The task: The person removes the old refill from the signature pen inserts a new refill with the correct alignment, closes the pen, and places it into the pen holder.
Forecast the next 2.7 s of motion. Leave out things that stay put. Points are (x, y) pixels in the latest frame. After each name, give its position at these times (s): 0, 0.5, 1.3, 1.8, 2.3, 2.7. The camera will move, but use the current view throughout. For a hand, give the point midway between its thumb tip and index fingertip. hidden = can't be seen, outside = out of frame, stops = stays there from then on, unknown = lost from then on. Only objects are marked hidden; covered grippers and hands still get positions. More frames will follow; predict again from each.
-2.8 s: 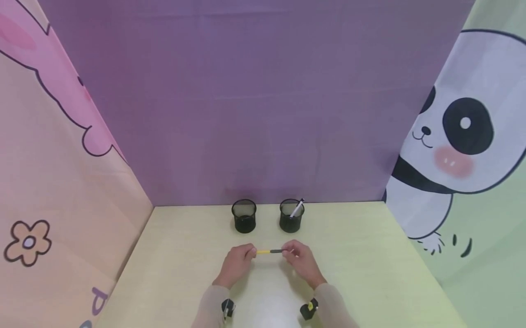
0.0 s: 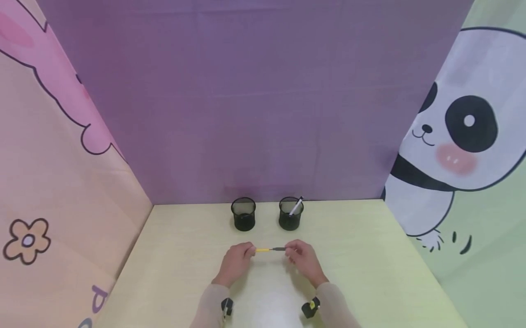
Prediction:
yellow pen barrel: (257, 250) (256, 249) (251, 248) (249, 250) (250, 253) (250, 258)

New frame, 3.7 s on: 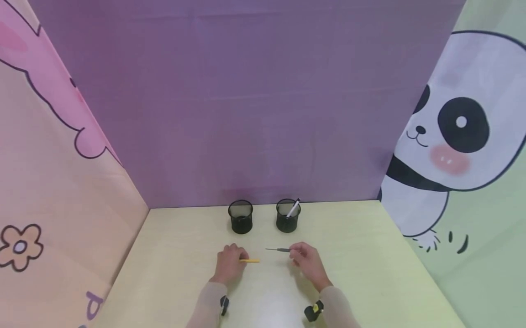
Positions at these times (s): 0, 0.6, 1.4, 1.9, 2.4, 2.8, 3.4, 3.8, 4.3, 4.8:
thin pen refill: (275, 250) (276, 249) (273, 250) (272, 252) (272, 252) (272, 252) (268, 250) (266, 250) (263, 250) (261, 248)
left hand: (248, 261) (250, 258) (258, 247) (262, 250) (263, 252) (262, 252) (257, 250) (254, 249) stops

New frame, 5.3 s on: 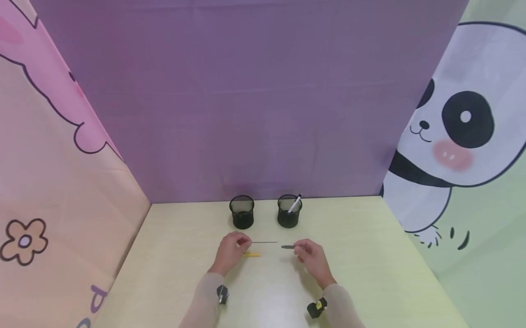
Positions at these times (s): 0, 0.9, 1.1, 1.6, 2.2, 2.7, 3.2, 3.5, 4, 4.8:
left hand: (252, 242) (250, 245) (250, 246) (248, 246) (248, 245) (248, 245) (246, 237) (240, 219) (236, 207) (237, 211)

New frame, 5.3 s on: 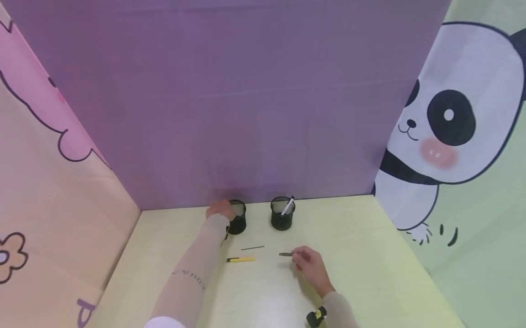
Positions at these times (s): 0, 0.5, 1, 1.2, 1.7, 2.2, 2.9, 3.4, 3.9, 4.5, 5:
dark gray pen grip section: (287, 254) (287, 255) (285, 254) (285, 254) (285, 252) (286, 250) (284, 247) (283, 247) (281, 248) (279, 248) (276, 251)
thin pen refill: hidden hidden (231, 205) (231, 207) (240, 217) (245, 234) (250, 248) (254, 247) (256, 248) (259, 249) (262, 252)
left hand: (231, 215) (228, 210) (224, 211) (225, 210) (230, 226) (233, 241) (239, 248) (243, 248) (244, 248) (247, 250) (251, 252)
right hand: (293, 254) (294, 255) (292, 254) (292, 254) (292, 252) (293, 251) (291, 248) (290, 247) (288, 247) (286, 248) (283, 250)

